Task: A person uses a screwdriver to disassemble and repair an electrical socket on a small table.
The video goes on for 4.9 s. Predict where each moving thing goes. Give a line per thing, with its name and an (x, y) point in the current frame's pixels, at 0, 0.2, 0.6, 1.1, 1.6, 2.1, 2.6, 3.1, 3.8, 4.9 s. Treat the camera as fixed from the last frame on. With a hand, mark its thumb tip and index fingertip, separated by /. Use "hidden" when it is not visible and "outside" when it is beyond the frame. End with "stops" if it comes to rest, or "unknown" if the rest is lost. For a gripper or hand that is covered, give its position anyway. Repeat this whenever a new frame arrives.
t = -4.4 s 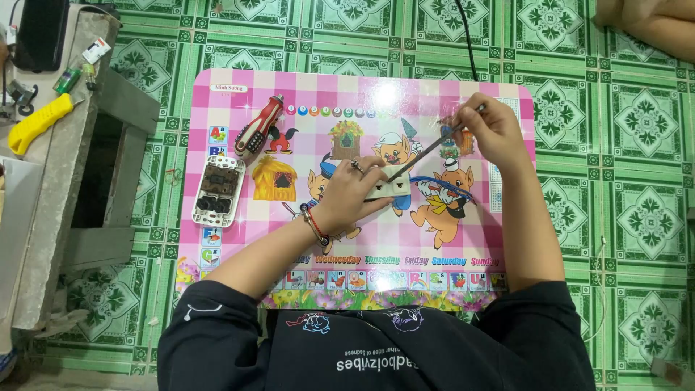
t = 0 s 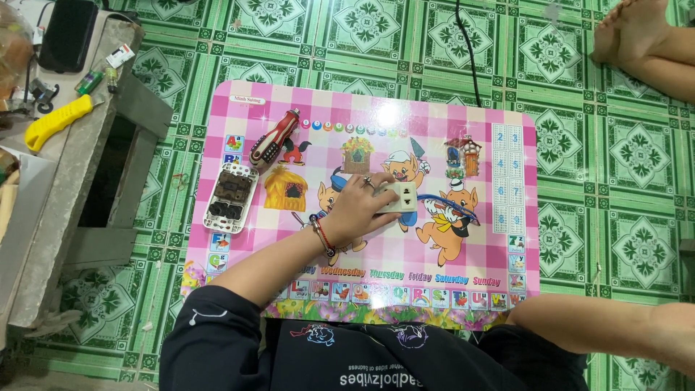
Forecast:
long thin metal screwdriver: hidden (611, 248) (496, 255) (442, 212) (433, 200) (428, 197) (427, 194) (425, 190) stops

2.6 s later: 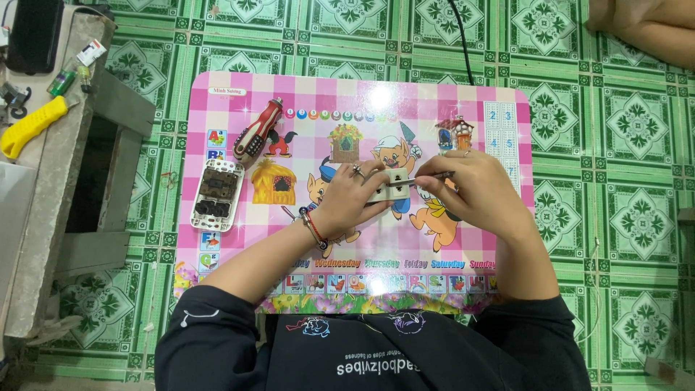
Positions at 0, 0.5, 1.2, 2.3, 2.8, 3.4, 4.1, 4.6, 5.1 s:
long thin metal screwdriver: (419, 179) (417, 176) (415, 178) (414, 177) (415, 175) (414, 175) (416, 169) (411, 167) (410, 169)
right hand: (418, 177)/(422, 180) (414, 173)/(419, 175) (410, 175)/(417, 175) (414, 170)/(419, 172) (412, 170)/(418, 171) (417, 165)/(413, 149) (415, 158)/(431, 115) (430, 154)/(418, 123) (427, 156)/(424, 139)

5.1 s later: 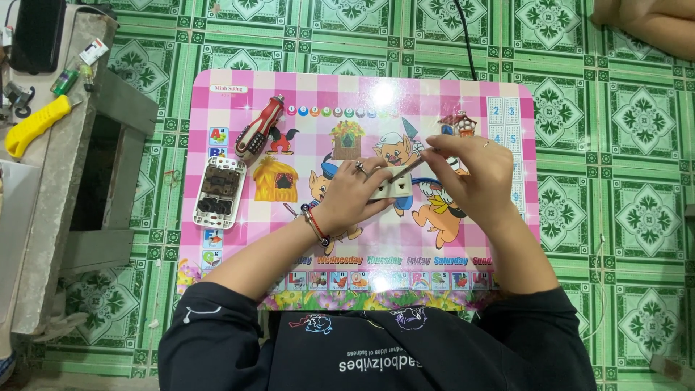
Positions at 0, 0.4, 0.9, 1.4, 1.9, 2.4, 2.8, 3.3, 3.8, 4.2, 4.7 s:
long thin metal screwdriver: (413, 165) (413, 166) (414, 167) (420, 173) (420, 175) stops
right hand: (430, 151)/(426, 134) (434, 151)/(429, 145) (434, 154)/(436, 154) (444, 160)/(451, 158) (454, 156)/(450, 154) (439, 160)/(436, 150) (435, 163)/(427, 148) (430, 174)/(424, 161) (420, 180)/(415, 177) (433, 179)/(417, 174) (423, 177)/(432, 172)

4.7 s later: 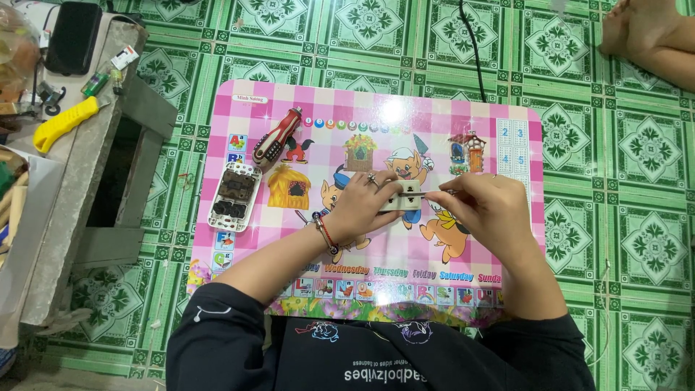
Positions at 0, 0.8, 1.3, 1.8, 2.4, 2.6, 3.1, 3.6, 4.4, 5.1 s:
right hand: (435, 192)/(443, 188) (439, 182)/(466, 205) (434, 183)/(462, 203) (436, 184)/(456, 197) (449, 194)/(446, 194) (453, 200)/(444, 201) (446, 190)/(442, 175) (439, 191)/(434, 176) stops

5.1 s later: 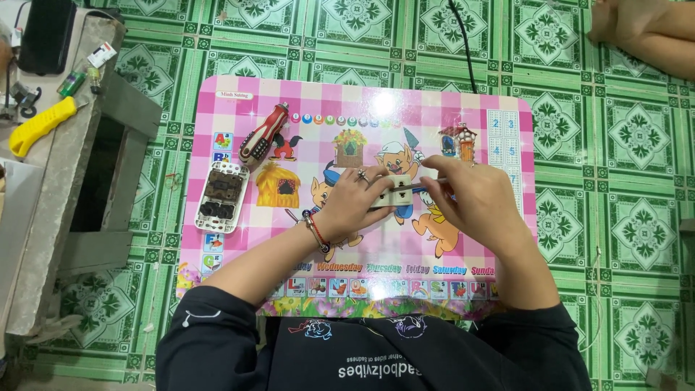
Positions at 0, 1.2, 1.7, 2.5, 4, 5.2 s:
long thin metal screwdriver: (419, 186) (471, 129) (485, 118) (522, 119) (529, 120) (438, 150)
cream socket cover: (382, 191) (382, 194) (382, 198) (337, 151) (383, 195) (383, 194)
left hand: (393, 207)/(393, 186) (397, 211)/(381, 177) (394, 217)/(381, 180) (328, 138)/(343, 142) (393, 211)/(389, 178) (392, 210)/(390, 176)
right hand: (429, 183)/(427, 166) (500, 103)/(507, 91) (514, 103)/(522, 90) (550, 102)/(557, 92) (567, 118)/(572, 111) (465, 118)/(467, 107)

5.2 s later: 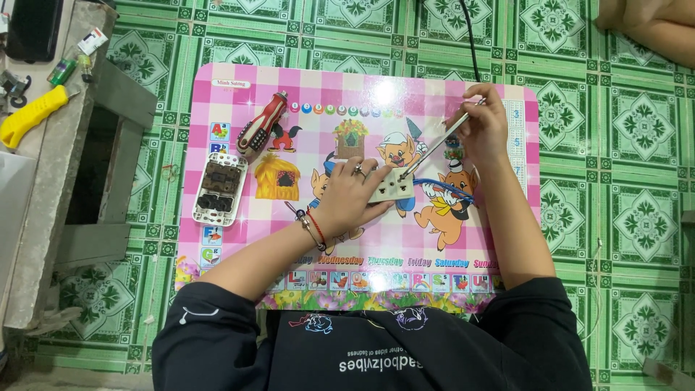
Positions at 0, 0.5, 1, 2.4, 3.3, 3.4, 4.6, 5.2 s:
long thin metal screwdriver: (440, 140) (438, 141) (436, 141) (426, 139) (450, 146) (446, 147) (421, 159) (415, 163)
left hand: (392, 202)/(391, 167) (393, 202)/(391, 168) (393, 203)/(392, 172) (391, 201)/(393, 187) (390, 201)/(390, 177) stops
right hand: (468, 107)/(470, 96) (458, 109)/(458, 99) (460, 105)/(461, 97) (450, 105)/(449, 96) (497, 107)/(470, 129) (487, 112)/(461, 133) (413, 151)/(418, 152) (401, 167)/(399, 163)

